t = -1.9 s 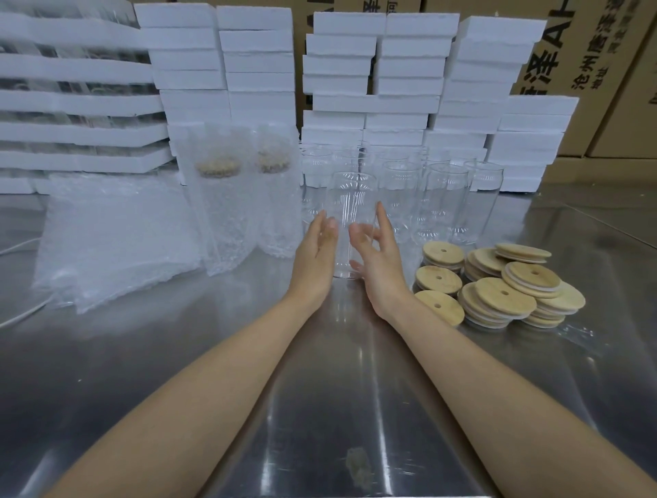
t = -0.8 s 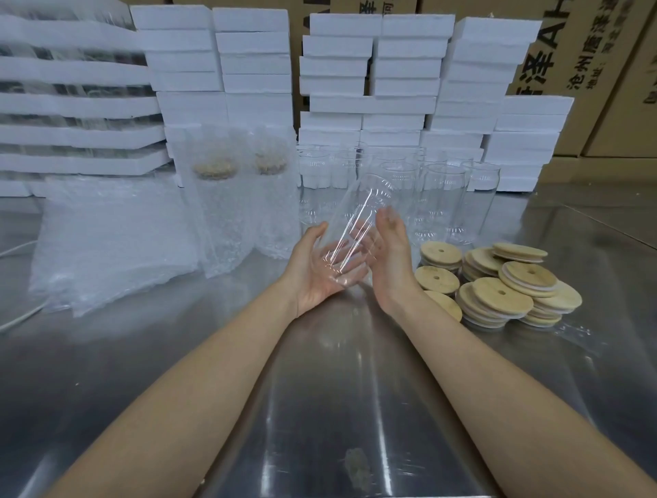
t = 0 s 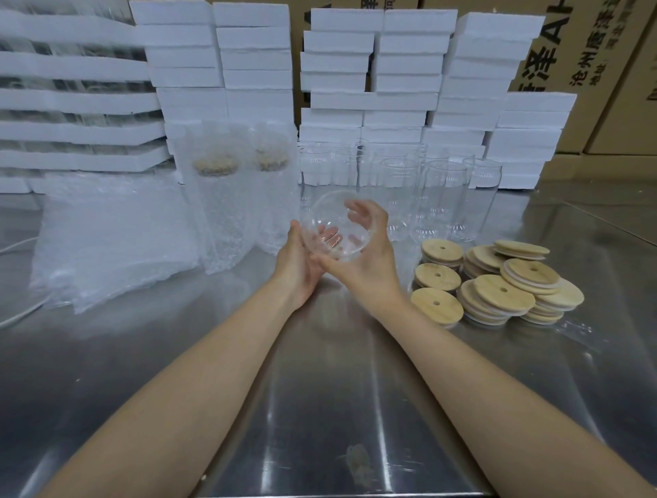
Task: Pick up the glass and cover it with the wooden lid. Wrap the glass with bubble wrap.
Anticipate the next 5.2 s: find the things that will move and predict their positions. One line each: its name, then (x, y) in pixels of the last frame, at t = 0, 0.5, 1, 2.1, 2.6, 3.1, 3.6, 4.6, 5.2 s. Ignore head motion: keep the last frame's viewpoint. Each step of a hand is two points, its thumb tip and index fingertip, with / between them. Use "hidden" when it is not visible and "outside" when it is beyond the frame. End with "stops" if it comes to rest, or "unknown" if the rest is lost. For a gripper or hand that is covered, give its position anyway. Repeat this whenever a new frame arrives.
clear drinking glass: (337, 226) (348, 219) (371, 232) (339, 223) (338, 225) (340, 226) (352, 226) (375, 244) (370, 246)
round wooden lid: (437, 276) (437, 276) (437, 276) (437, 276) (425, 256) (412, 237) (401, 219) (392, 190) (376, 192)
left hand: (297, 222)/(328, 229) (293, 218)/(325, 227) (386, 257)/(358, 189) (366, 244)/(326, 218) (363, 252)/(322, 222) (365, 252)/(324, 221) (363, 233)/(339, 221) (388, 268)/(367, 230) (353, 237)/(350, 241)
right hand: (308, 251)/(351, 195) (315, 245)/(360, 196) (380, 222)/(327, 237) (374, 217)/(369, 209) (416, 268)/(428, 255) (373, 263)/(385, 258) (415, 206)/(406, 210) (388, 197)/(389, 182) (360, 224)/(385, 179)

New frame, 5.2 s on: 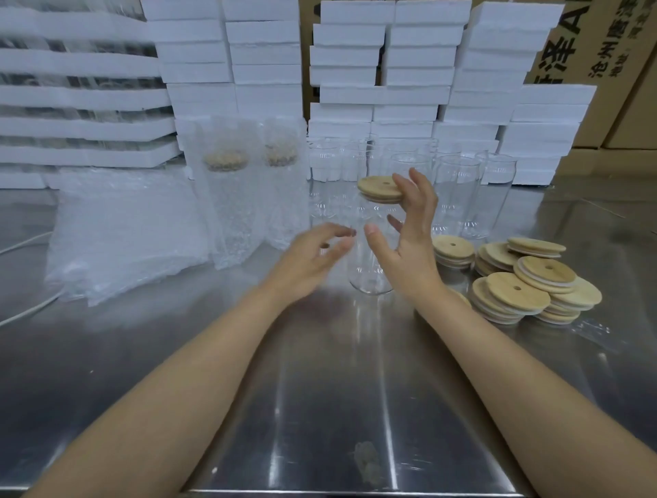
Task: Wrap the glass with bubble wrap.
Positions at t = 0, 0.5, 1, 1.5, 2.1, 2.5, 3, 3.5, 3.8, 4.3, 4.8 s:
clear drinking glass: (376, 243) (360, 241) (361, 239) (391, 234) (417, 216) (411, 211) (408, 213) (411, 210) (404, 207) (391, 215) (357, 224)
round wooden lid: (382, 188) (362, 188) (364, 187) (396, 183) (454, 176) (451, 169) (450, 171) (459, 168) (458, 168) (442, 177) (407, 205)
bubble wrap bag: (128, 226) (124, 219) (244, 197) (313, 271) (312, 277) (291, 271) (290, 270) (286, 277) (290, 280) (305, 263) (318, 239)
left hand: (359, 234)/(355, 239) (152, 242)/(153, 240) (231, 145)/(230, 142) (291, 217)/(272, 243) (372, 322)/(350, 305) (328, 279)/(311, 293) (354, 289)/(326, 292) (332, 274)/(325, 288) (338, 274)/(334, 299) (346, 229)/(342, 223) (356, 272)/(322, 202)
right hand: (366, 221)/(391, 176) (345, 237)/(381, 180) (347, 235)/(383, 181) (371, 222)/(408, 176) (404, 201)/(462, 181) (399, 199)/(461, 176) (397, 202)/(461, 177) (406, 193)/(468, 176) (409, 190)/(465, 179) (389, 197)/(452, 186) (373, 205)/(412, 214)

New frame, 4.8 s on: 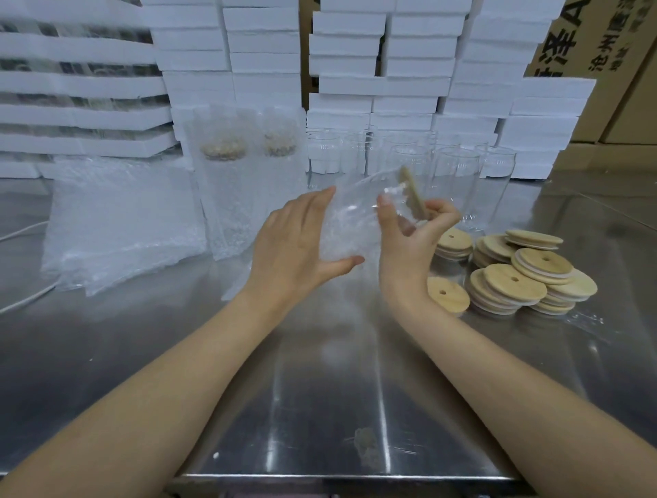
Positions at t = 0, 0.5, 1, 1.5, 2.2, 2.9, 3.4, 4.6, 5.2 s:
clear drinking glass: (361, 214) (356, 216) (312, 214) (317, 226) (338, 228) (366, 216) (345, 233) (278, 216) (275, 211)
round wooden lid: (413, 194) (412, 199) (346, 209) (318, 175) (338, 180) (378, 166) (348, 181) (276, 165) (273, 167)
bubble wrap bag: (323, 228) (341, 221) (322, 215) (327, 207) (342, 207) (363, 199) (344, 212) (278, 196) (273, 187)
left hand: (360, 261)/(326, 191) (338, 257)/(329, 180) (324, 246)/(306, 175) (349, 214)/(309, 182) (286, 173)/(319, 195) (309, 241)/(313, 258) (303, 252)/(301, 266) (314, 214)/(241, 191) (316, 210)/(242, 189)
right hand: (378, 195)/(417, 203) (404, 192)/(421, 226) (355, 197)/(347, 219) (398, 176)/(427, 151) (360, 222)/(365, 200) (346, 226)/(374, 192) (328, 242)/(359, 194) (348, 230)/(345, 210) (331, 175)/(327, 133)

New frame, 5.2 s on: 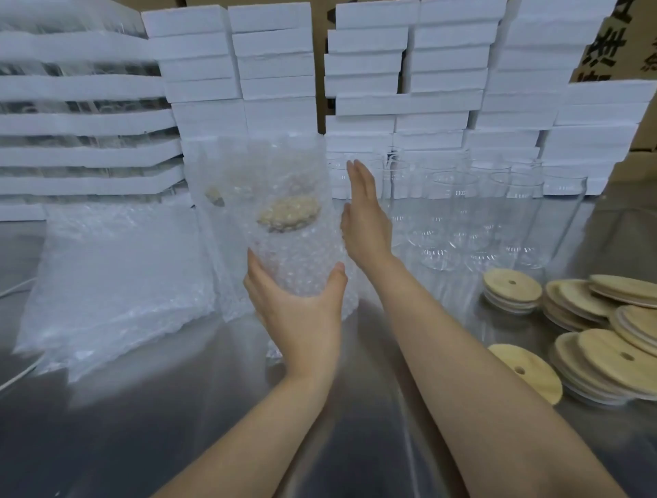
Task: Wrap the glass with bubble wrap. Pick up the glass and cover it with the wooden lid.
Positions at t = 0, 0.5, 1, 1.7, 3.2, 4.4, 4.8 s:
clear drinking glass: (294, 265) (294, 257) (312, 270) (376, 271) (343, 224) (374, 244) (374, 244)
round wooden lid: (289, 213) (293, 212) (309, 213) (359, 206) (342, 177) (363, 185) (363, 185)
bubble wrap bag: (291, 236) (293, 234) (310, 244) (374, 249) (349, 209) (377, 224) (377, 224)
clear drinking glass: (349, 195) (357, 204) (455, 246) (474, 254) (474, 254) (473, 264) (440, 254)
left hand: (343, 262)/(253, 239) (341, 260)/(255, 235) (353, 265)/(270, 233) (395, 277)/(351, 225) (346, 278)/(356, 260) (392, 313)/(396, 297) (430, 310)/(386, 250)
right hand: (355, 210)/(349, 163) (346, 193)/(338, 190) (461, 211)/(450, 214) (328, 238)/(362, 190) (347, 231)/(371, 215) (436, 252)/(541, 214) (412, 238)/(458, 220)

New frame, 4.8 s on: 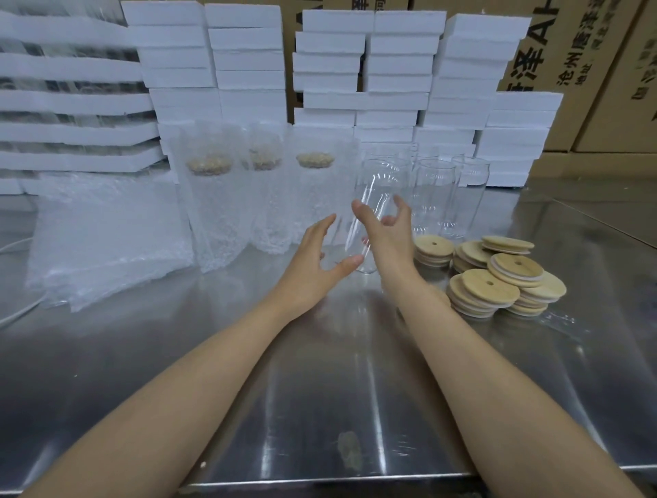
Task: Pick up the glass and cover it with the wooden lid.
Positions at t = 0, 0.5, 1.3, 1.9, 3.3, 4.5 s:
clear drinking glass: (374, 216) (346, 216) (345, 219) (320, 233) (346, 211) (328, 229)
left hand: (362, 253)/(334, 213) (335, 233)/(326, 211) (295, 216)/(323, 240) (281, 219)/(306, 223) (333, 219)/(309, 210) (352, 255)/(309, 215)
right hand: (351, 200)/(391, 192) (378, 200)/(359, 200) (335, 218)/(371, 197) (292, 261)/(330, 200) (395, 199)/(390, 196) (405, 311)/(397, 278)

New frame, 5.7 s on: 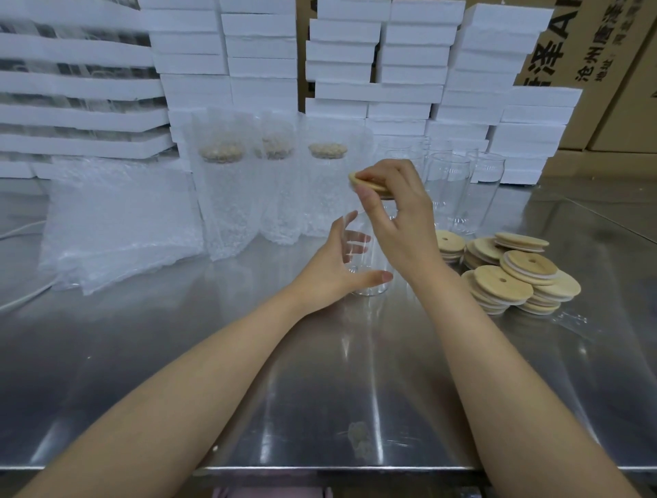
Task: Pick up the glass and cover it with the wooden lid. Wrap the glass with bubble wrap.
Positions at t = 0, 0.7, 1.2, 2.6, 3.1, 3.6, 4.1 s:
clear drinking glass: (372, 240) (364, 230) (358, 231) (390, 219) (391, 219) (394, 215) (393, 212)
round wooden lid: (373, 186) (369, 179) (361, 180) (398, 174) (419, 181) (428, 182) (440, 186)
bubble wrap bag: (123, 220) (123, 220) (125, 214) (297, 276) (266, 290) (265, 295) (284, 291)
left hand: (392, 274)/(359, 210) (354, 245)/(340, 218) (172, 235)/(163, 226) (239, 214)/(254, 206) (342, 300)/(332, 289) (328, 255)/(321, 271) (323, 255)/(324, 264)
right hand: (360, 185)/(356, 179) (346, 223)/(389, 169) (339, 231)/(392, 177) (366, 215)/(431, 174) (374, 210)/(443, 183) (378, 206)/(442, 188) (394, 196)/(442, 194)

